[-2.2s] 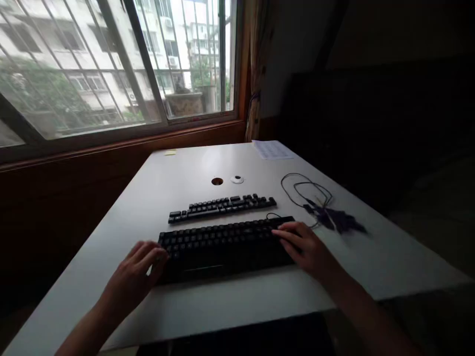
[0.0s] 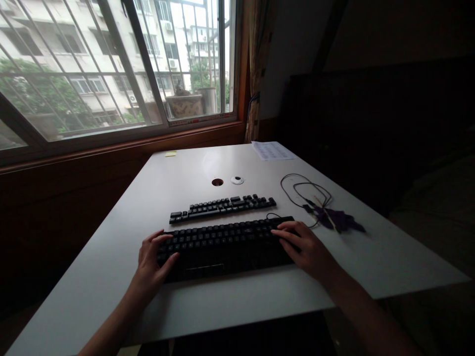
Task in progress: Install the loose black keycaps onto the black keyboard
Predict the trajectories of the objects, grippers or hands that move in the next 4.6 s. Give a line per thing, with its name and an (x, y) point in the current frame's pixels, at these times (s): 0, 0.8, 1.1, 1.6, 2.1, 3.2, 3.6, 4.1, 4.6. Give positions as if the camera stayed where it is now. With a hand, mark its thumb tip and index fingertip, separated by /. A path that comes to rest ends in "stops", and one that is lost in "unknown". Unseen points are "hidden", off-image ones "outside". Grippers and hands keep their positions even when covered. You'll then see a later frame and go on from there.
left hand: (174, 251)/(170, 238) (173, 252)/(172, 239) (175, 253)/(172, 239) (174, 264)/(179, 255) (174, 264)/(179, 254) (174, 263)/(180, 256) (174, 264)/(180, 255) (169, 237)/(174, 232) (188, 203)/(188, 203)

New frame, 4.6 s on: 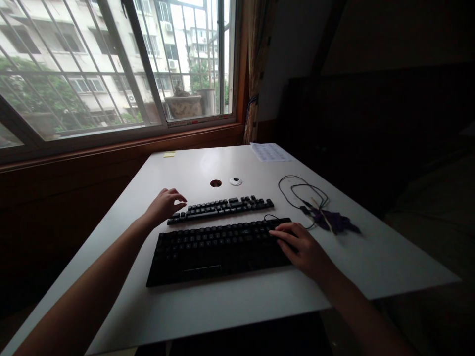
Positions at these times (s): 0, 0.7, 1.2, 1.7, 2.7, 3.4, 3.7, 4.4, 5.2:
black keycap: (190, 209) (190, 207) (189, 205) (188, 206) (186, 203) (178, 218) (181, 247) (184, 252) (183, 251)
left hand: (186, 204)/(186, 204) (189, 204)/(190, 205) (186, 201)/(188, 200) (188, 205)/(189, 204) (186, 202)/(188, 204) (177, 220)/(177, 217) (176, 250)/(180, 246) (180, 256)/(185, 256) (171, 252)/(182, 250)

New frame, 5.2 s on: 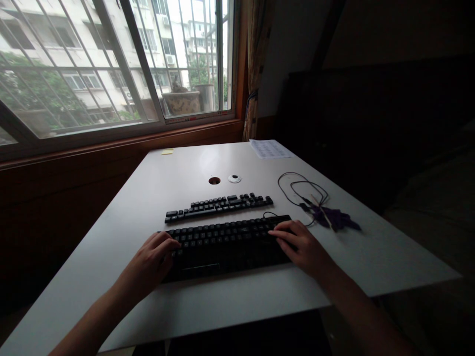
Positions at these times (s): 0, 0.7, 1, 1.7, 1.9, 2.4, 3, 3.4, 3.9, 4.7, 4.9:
left hand: (169, 251)/(180, 249) (165, 257)/(182, 252) (167, 257)/(185, 255) (171, 258)/(186, 258) (169, 258)/(186, 255) (173, 268)/(185, 255) (180, 275)/(184, 254) (179, 270)/(183, 252) stops

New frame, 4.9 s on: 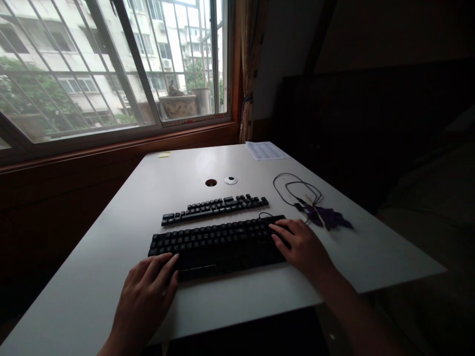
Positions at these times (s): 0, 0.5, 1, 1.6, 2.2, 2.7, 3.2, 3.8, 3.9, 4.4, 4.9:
black keycap: (189, 207) (189, 207) (189, 207) (189, 205) (181, 205) (177, 248) (182, 255) stops
left hand: (174, 273)/(180, 255) (175, 271)/(181, 256) (166, 225)/(169, 222) (191, 206)/(190, 205) (182, 205)/(180, 205) (176, 249)/(177, 246) (180, 258)/(183, 253) stops
right hand: (275, 236)/(269, 226) (276, 235)/(270, 226) (278, 234)/(269, 227) (280, 235)/(270, 228) (291, 206)/(281, 200) (285, 203)/(280, 195) (285, 204)/(280, 197) stops

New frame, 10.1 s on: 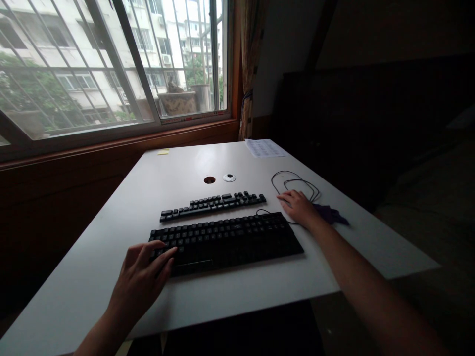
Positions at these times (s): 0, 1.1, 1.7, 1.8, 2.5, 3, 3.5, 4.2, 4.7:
black keycap: (193, 203) (193, 203) (193, 203) (192, 201) (187, 203) (185, 249) (188, 249) (191, 249) (193, 246)
left hand: (169, 261)/(177, 249) (172, 246)/(178, 239) (193, 201)/(191, 200) (194, 202)/(191, 201) (187, 205)/(186, 204) (184, 252)/(188, 246) (185, 253)/(192, 244) (187, 251)/(194, 252) (186, 249)/(188, 258)

